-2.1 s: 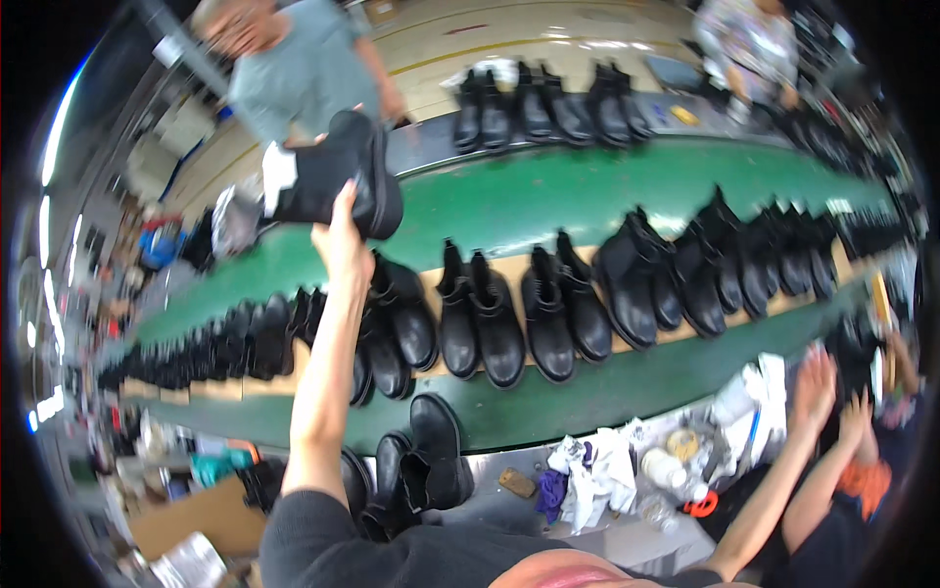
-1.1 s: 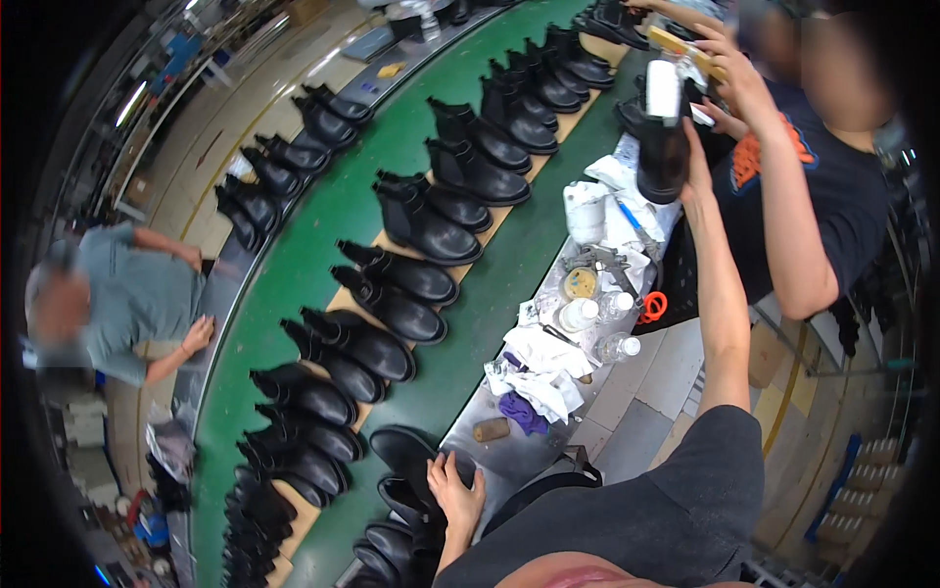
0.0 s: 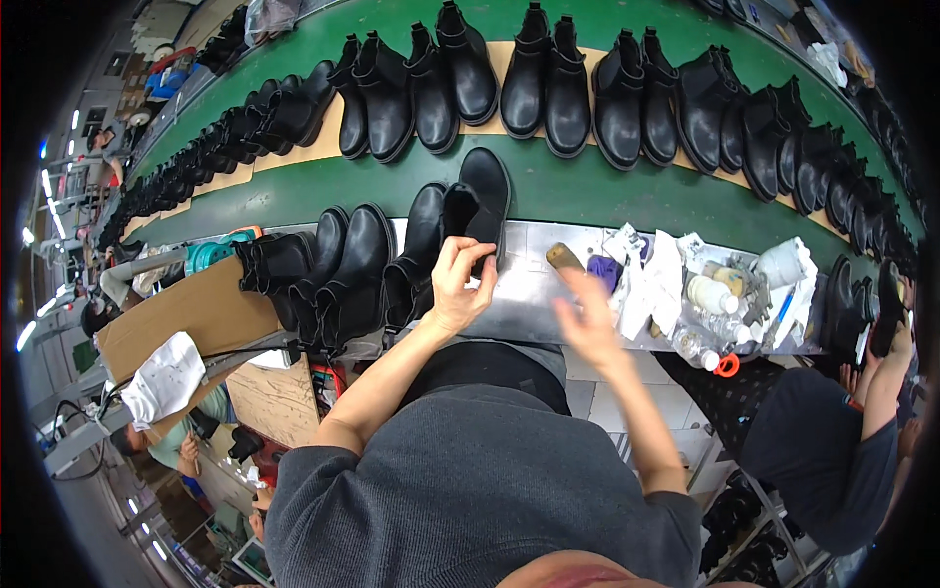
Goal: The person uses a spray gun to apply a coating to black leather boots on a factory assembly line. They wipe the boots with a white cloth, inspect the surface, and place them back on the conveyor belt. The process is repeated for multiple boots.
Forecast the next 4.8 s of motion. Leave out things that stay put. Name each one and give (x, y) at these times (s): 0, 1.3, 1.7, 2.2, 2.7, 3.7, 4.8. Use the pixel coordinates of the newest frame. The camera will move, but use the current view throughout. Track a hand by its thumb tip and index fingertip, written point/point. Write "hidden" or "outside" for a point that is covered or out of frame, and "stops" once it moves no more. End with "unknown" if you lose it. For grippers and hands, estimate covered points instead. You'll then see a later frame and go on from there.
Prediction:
black leather ankle boot: (477, 210) (475, 204) (471, 199) (470, 195) (466, 192) (442, 191) (485, 218)
left hand: (488, 258)/(489, 245) (469, 231)/(464, 228) (462, 221)/(461, 217) (461, 217)/(457, 214) (454, 210)/(441, 213) (429, 214)/(412, 222) (480, 244)/(462, 241)
right hand: (571, 301)/(578, 275) (501, 282)/(507, 265) (498, 278)/(503, 261) (496, 275)/(503, 260) (496, 271)/(504, 259) (494, 266)/(491, 263) (514, 283)/(520, 268)

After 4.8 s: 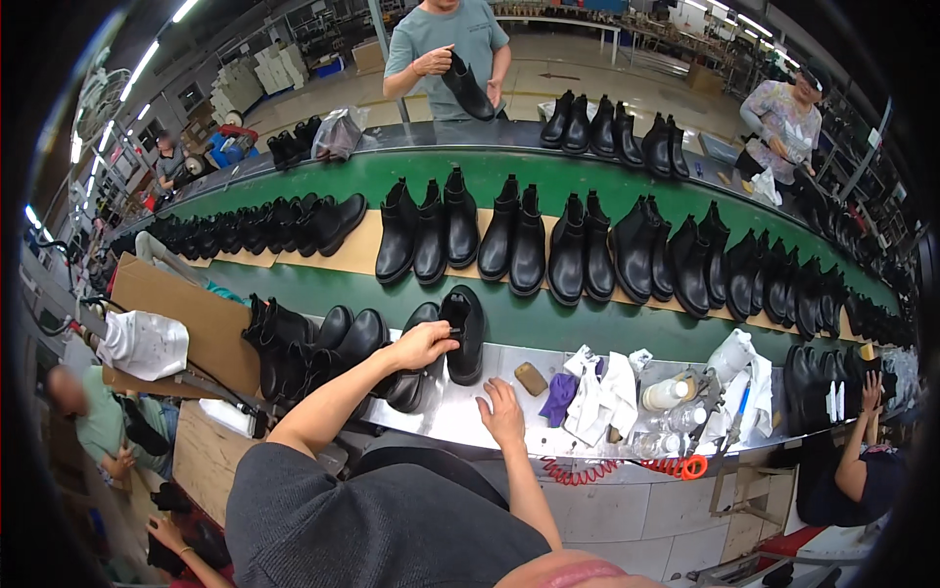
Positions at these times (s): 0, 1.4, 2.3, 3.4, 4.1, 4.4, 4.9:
black leather ankle boot: (463, 334) (456, 333) (467, 326) (448, 356) stops
purple cloth: (560, 397) (560, 397) (560, 397) (560, 397) (540, 394) (547, 395) (547, 392)
white cloth: (602, 398) (602, 398) hidden (606, 394) (624, 379) (615, 379) (615, 379)
small dark thread snips: hidden hidden hidden hidden (568, 396) (573, 387) (583, 371)
left hand: (456, 346)/(442, 344) (445, 357)/(440, 353) (498, 333)/(487, 324) (547, 375)/(547, 346) (529, 389)/(535, 386) (534, 393)/(539, 385) (574, 370)/(567, 361)
right hand: (481, 400)/(487, 387) (578, 405)/(579, 397) (514, 376)/(513, 367) (579, 410)/(604, 385) (637, 432)/(641, 403) (551, 422)/(561, 408) (582, 389)/(578, 383)

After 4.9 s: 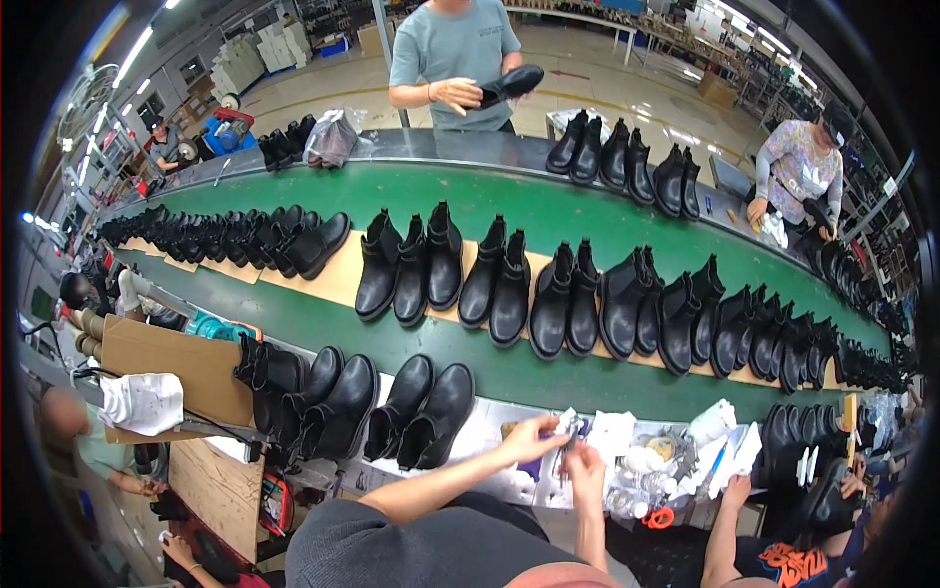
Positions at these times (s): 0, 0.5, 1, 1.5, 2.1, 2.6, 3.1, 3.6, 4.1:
small dark thread snips: (571, 438) (485, 338) (455, 311) (481, 200) (462, 159) (471, 158) (491, 150) (502, 153) hidden
left hand: (563, 440)/(558, 425) (476, 305)/(484, 309) (449, 312)/(455, 310) (418, 305)/(416, 296) (456, 167)/(461, 166) (473, 172)/(473, 171) (472, 217)/(469, 204) (445, 251)/(446, 228) (428, 264)/(434, 229)
right hand: (568, 456)/(566, 449) (497, 345)/(492, 339) (461, 314)/(466, 301) (503, 203)/(498, 200) (477, 171)/(477, 168) (483, 171)/(481, 169) (501, 162)/(501, 161) (511, 164)/(511, 163) (553, 405)/(554, 401)

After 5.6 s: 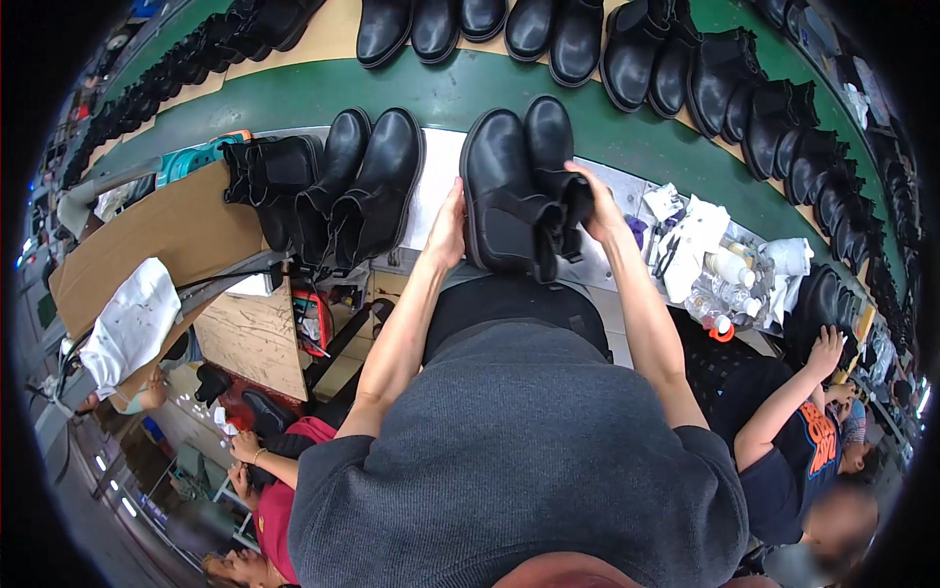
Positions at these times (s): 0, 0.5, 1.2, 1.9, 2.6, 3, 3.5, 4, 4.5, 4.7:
black leather ankle boot: (557, 173) (593, 149) (569, 53) (539, 198) (548, 189) (321, 336) (247, 387) (250, 376) stops
black leather ankle boot: (507, 196) (513, 163) (497, 46) (440, 105) (390, 262) (333, 363) (267, 396) (260, 390) (260, 390) hidden
black leather ankle boot: hidden hidden hidden hidden (333, 6) (333, 6) (333, 6) (333, 6) (333, 6) (315, 13)
black leather ankle boot: (383, 26) (383, 26) (383, 26) (383, 26) (383, 26) (383, 26) (383, 26) (383, 26) (383, 26) (357, 5)
left hand: (454, 177)/(488, 188) (474, 126)/(487, 127) (457, 86)/(498, 92) (427, 137)/(468, 137) (363, 281)/(384, 261) (334, 388)/(330, 369) (268, 408)/(267, 394) (285, 384)/(287, 372) (256, 39)/(247, 34) outside
right hand: (573, 163)/(559, 166) (614, 148)/(615, 148) (605, 93)/(585, 100) (585, 210)/(572, 202) (556, 159)/(541, 149) (316, 299)/(321, 301) (257, 372)/(271, 369) (372, 370)/(372, 356) (520, 206)/(531, 177) (533, 235)/(546, 195)

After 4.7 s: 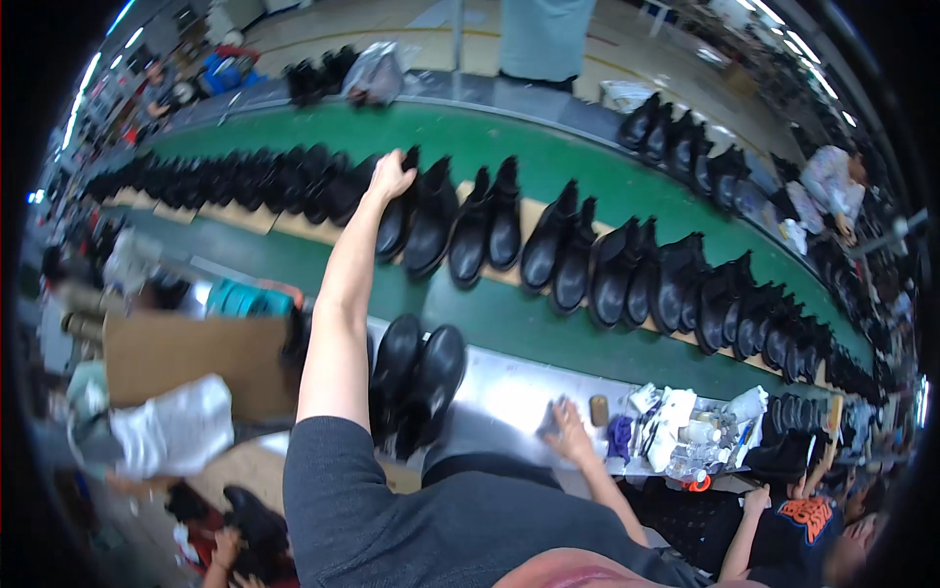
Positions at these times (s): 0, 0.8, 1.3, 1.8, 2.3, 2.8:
black leather ankle boot: (395, 210) (452, 156) (519, 377) (541, 393) (545, 378) (524, 349)
black leather ankle boot: (430, 218) (468, 212) (542, 416) (576, 379) (586, 366) (592, 371)
left hand: (424, 173)/(411, 160) (435, 188)/(438, 167) (530, 425)/(534, 424) (488, 350)/(511, 371) (506, 354)/(517, 354) (533, 365)/(532, 349)
right hand: (546, 441)/(558, 409) (558, 382)/(568, 364) (576, 427)/(551, 425) (584, 401)/(558, 397) (601, 394)/(578, 387) (614, 377)/(593, 367)

